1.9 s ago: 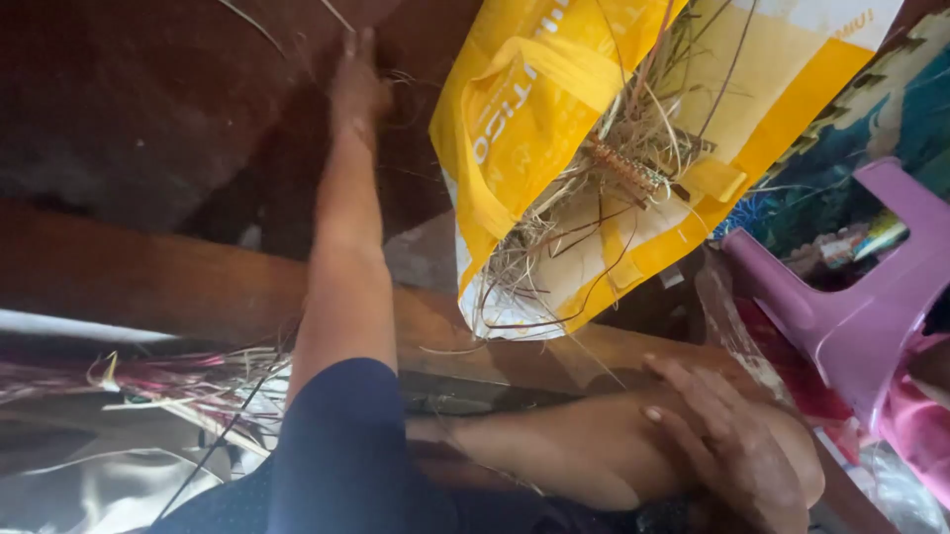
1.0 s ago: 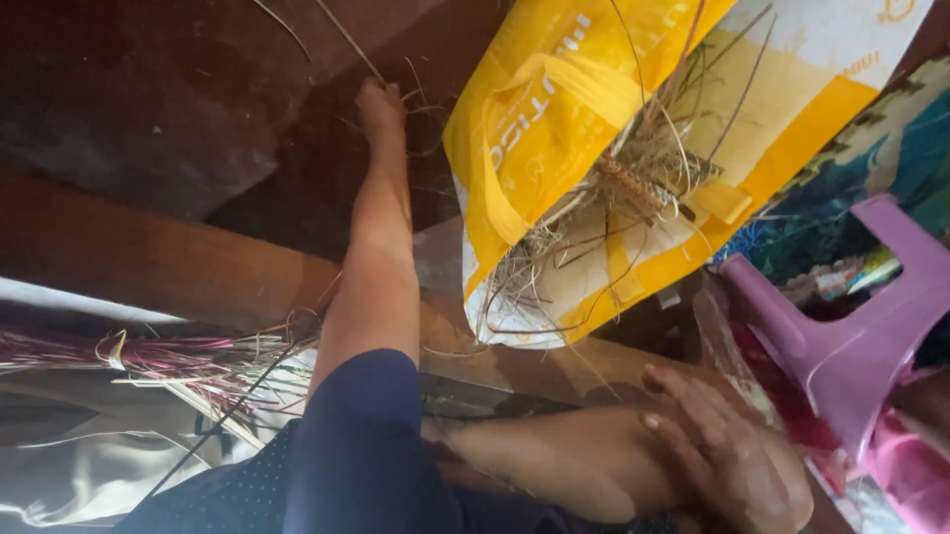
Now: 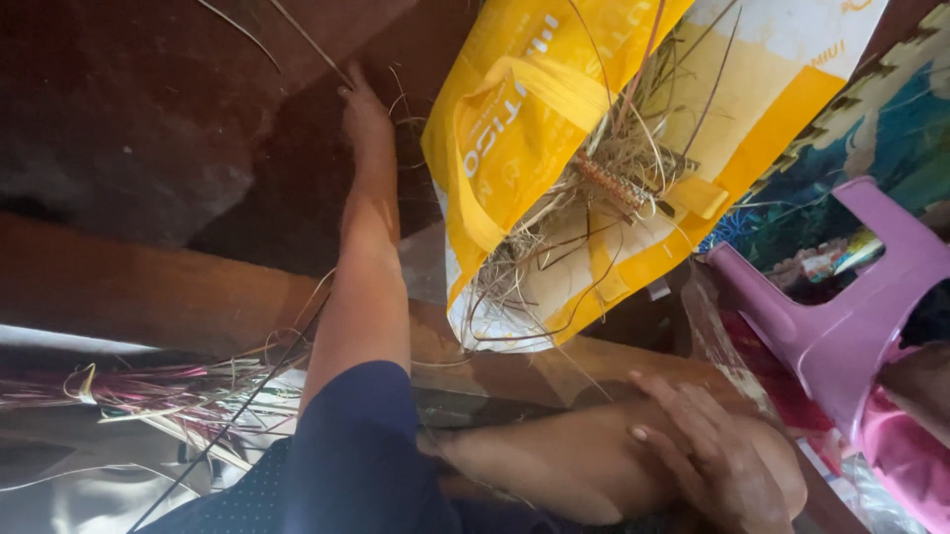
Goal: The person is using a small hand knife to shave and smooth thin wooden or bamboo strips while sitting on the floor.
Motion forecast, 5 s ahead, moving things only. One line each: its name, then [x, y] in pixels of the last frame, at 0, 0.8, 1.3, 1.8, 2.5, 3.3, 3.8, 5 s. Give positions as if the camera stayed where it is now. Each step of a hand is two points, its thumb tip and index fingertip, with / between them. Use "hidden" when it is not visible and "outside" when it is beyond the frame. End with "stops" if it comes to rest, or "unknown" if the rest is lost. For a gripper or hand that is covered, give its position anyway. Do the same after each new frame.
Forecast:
long thin bamboo strip: [307, 37] [329, 14] [331, 22] [345, 26] [341, 23] [339, 21] outside hidden
left hand: [365, 103]/[352, 63] [385, 82]/[380, 66] [389, 103]/[385, 104] [401, 101]/[399, 107] [391, 99]/[390, 92] [375, 58]/[379, 67] [368, 19]/outside outside
right hand: [642, 445]/[640, 378] [641, 438]/[642, 369] [633, 434]/[632, 367] [632, 437]/[632, 370] [635, 428]/[634, 364] [628, 418]/[629, 354] [635, 373]/[636, 323] outside

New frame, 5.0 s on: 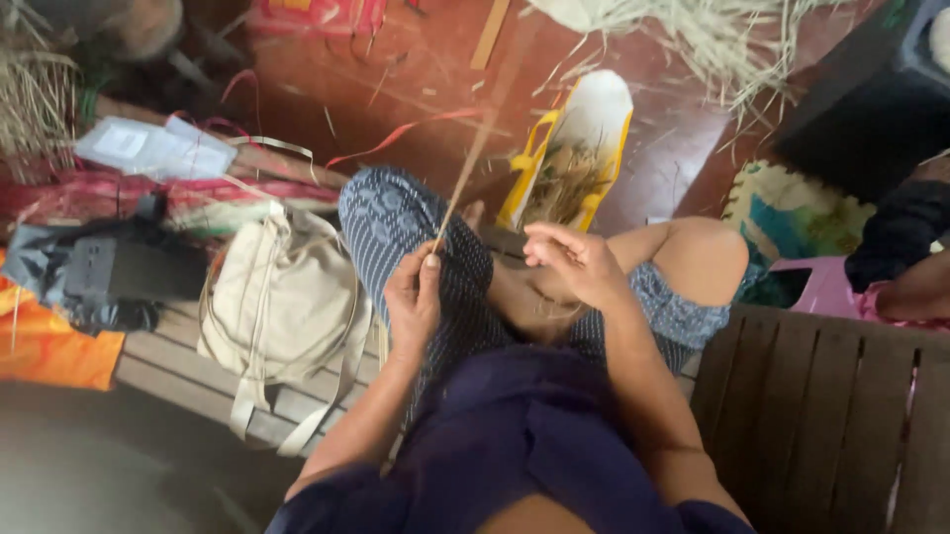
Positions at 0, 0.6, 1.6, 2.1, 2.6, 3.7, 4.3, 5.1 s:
long thin bamboo strip: [478, 141] [589, 204] [576, 208] [565, 255] [569, 243] [603, 260] [599, 249] [592, 282]
left hand: [433, 262]/[441, 247] [373, 303]/[376, 295] [306, 270]/[302, 269] [252, 292]/[251, 286] [223, 208]/[179, 186] [603, 181]/[600, 181] [616, 225]/[624, 226] [447, 158]/[461, 152]
right hand: [537, 247]/[526, 227] [619, 191]/[605, 192] [870, 129]/[867, 111] unknown

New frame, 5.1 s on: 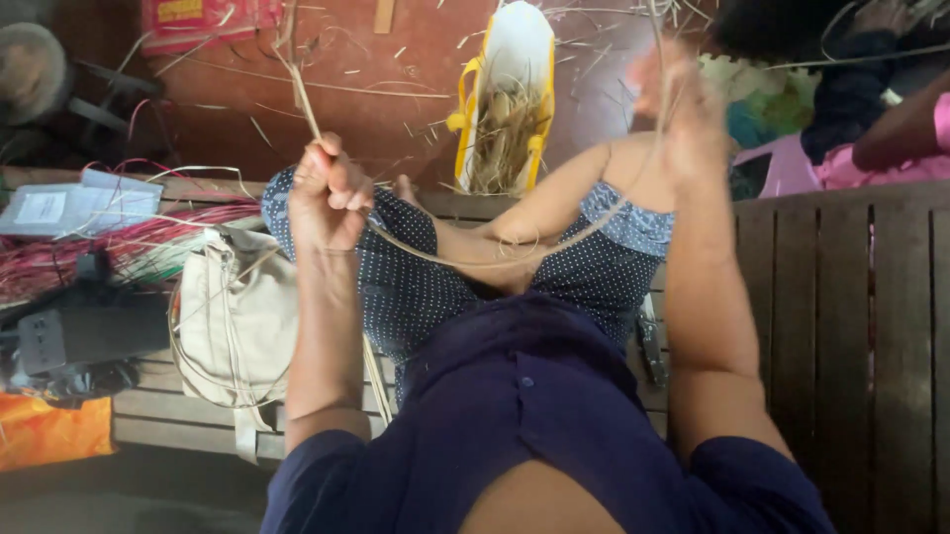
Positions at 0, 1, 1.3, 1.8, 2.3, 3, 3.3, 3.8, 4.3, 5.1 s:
long thin bamboo strip: [497, 264] [417, 180] [425, 161] [398, 89] [387, 166] [423, 196] [441, 194] [415, 211] [424, 208] [268, 123]
small knife with dark handle: [650, 341] [650, 341] [650, 341] [650, 341] [686, 309] [464, 202] [433, 201] [466, 187] [494, 174] [525, 141]
left hand: [317, 154]/[331, 146] [180, 275]/[176, 266] [342, 202]/[347, 202] [316, 185]/[313, 174] [327, 204]/[336, 187] [369, 218]/[378, 205] [372, 228]/[383, 214] [371, 235]/[382, 221] [365, 236]/[382, 224] [396, 216]/[413, 216]
right hand: [668, 68]/[653, 48] [597, 91]/[592, 90] [509, 127]/[501, 128] [730, 236]/[729, 236] [678, 301]/[688, 285] [471, 182]/[468, 175] [452, 166]/[430, 175] [482, 162]/[457, 170] [486, 171]/[478, 166] [519, 152]/[518, 160]

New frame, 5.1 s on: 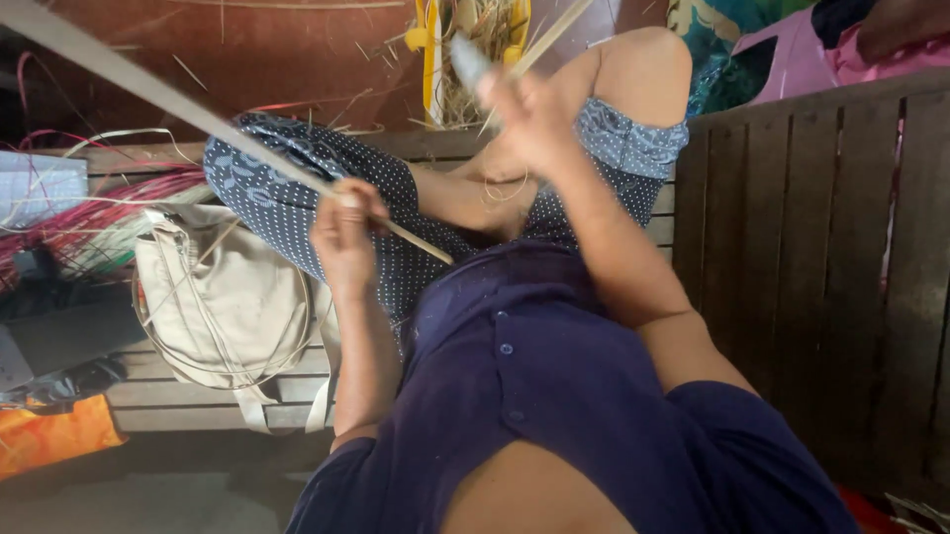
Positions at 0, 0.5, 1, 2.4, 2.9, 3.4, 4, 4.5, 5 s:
long thin bamboo strip: [163, 96] [190, 80] [131, 76] [507, 183] [499, 217] [496, 241] [494, 252] stops
small knife with dark handle: [487, 86] [499, 204] [495, 138] [562, 141] [554, 171] [544, 198] [545, 213] stops
left hand: [348, 191]/[368, 188] [310, 187]/[295, 159] [310, 190]/[309, 178] [489, 207]/[498, 178] [485, 238]/[492, 203] [490, 258]/[503, 220] [489, 266]/[501, 233] stops
right hand: [485, 92]/[485, 100] [481, 180]/[492, 202] [474, 91]/[476, 111] [558, 135]/[543, 134] [509, 206]/[526, 183] [494, 221]/[525, 218] [495, 235]/[526, 227] stops

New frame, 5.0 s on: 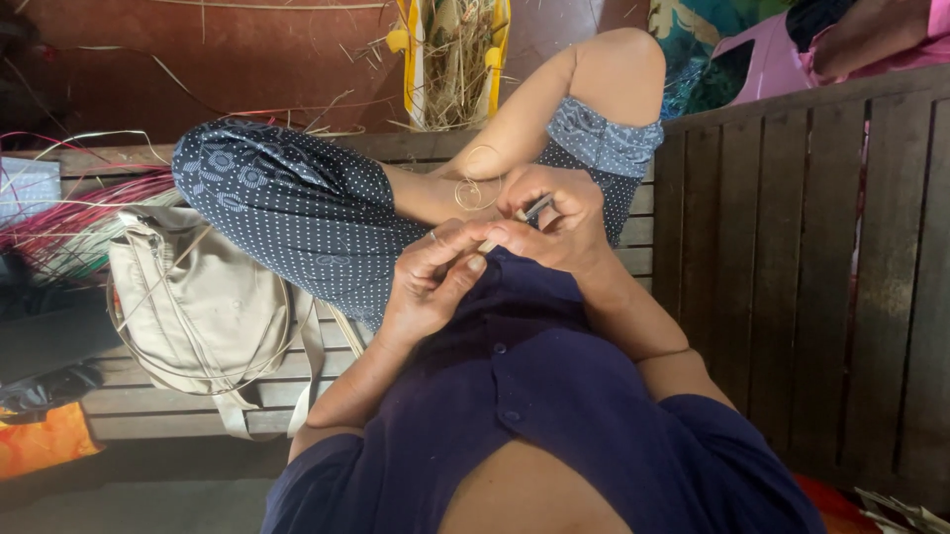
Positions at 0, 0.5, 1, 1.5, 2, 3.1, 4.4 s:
long thin bamboo strip: [488, 246] [490, 248] [493, 239] [510, 215] [510, 220] [500, 207] [424, 186]
small knife with dark handle: [536, 208] [537, 213] [537, 208] [562, 168] [567, 151] [547, 136] [429, 51]
thin bamboo sliver: hidden hidden hidden hidden [624, 90] [642, 45] hidden
left hand: [481, 262]/[493, 230] [483, 264]/[495, 232] [484, 257]/[493, 227] [494, 242]/[501, 199] [480, 259]/[491, 221] [473, 251]/[478, 224] outside
right hand: [485, 224]/[516, 223] [491, 222]/[516, 226] [493, 206]/[516, 218] [522, 183]/[535, 182] [522, 165]/[538, 164] [536, 141]/[523, 173] [439, 48]/[434, 30]

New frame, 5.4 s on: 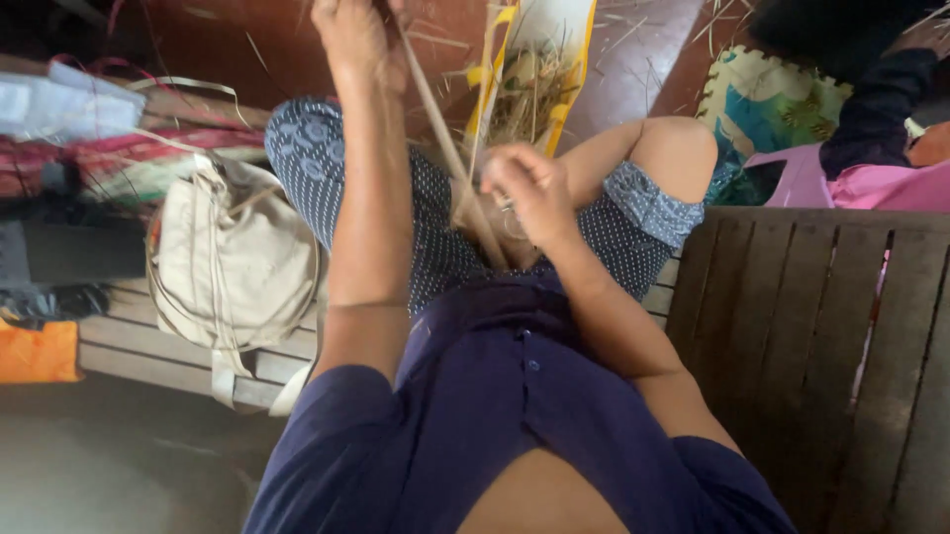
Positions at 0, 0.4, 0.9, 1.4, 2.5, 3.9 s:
long thin bamboo strip: [438, 126] [400, 74] [312, 31] [440, 177] [540, 217] [544, 264]
small knife with dark handle: [500, 193] [537, 180] [578, 178] [625, 158] [587, 196] [590, 251]
thin bamboo sliver: [488, 96] [485, 241] hidden hidden hidden hidden
left hand: outside outside outside [350, 199]/[371, 209] [522, 236]/[536, 205] [526, 273]/[547, 252]
right hand: [496, 164]/[483, 159] [529, 180]/[538, 157] [580, 149]/[572, 118] [635, 125]/[624, 107] [557, 204]/[563, 190] [550, 244]/[569, 257]

